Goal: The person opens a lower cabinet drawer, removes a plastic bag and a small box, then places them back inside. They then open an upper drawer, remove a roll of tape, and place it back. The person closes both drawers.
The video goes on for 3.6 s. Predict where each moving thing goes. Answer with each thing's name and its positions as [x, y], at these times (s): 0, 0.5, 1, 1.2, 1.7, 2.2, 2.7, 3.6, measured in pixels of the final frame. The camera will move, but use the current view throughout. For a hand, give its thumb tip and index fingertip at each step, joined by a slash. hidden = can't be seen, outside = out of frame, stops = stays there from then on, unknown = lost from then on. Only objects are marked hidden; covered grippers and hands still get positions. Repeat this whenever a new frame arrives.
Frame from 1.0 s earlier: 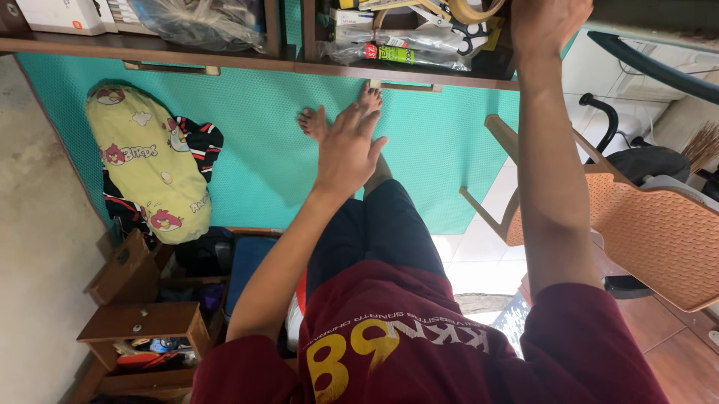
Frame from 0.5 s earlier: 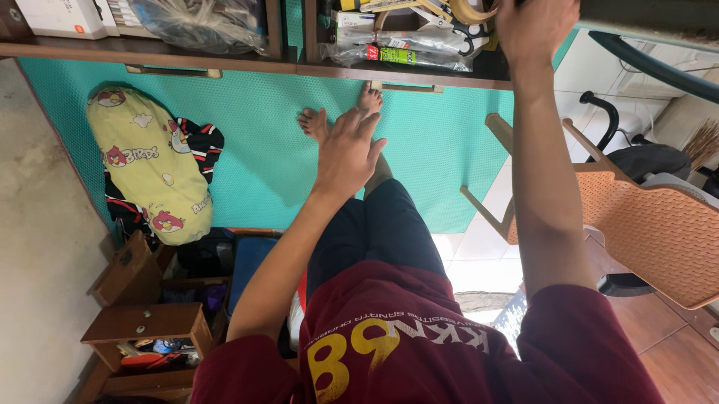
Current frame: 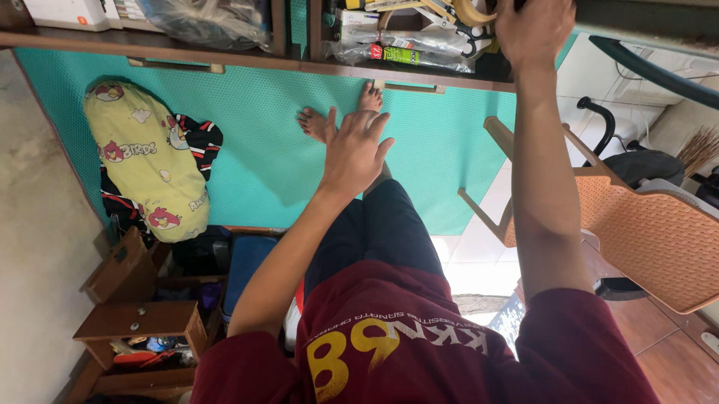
left hand: [391, 143]/[385, 117] [375, 119]/[368, 105] [362, 113]/[355, 98] [352, 105]/[346, 87] [322, 89]/[324, 74] [318, 93]/[319, 80] [321, 91]/[315, 81] [308, 102]/[308, 90]

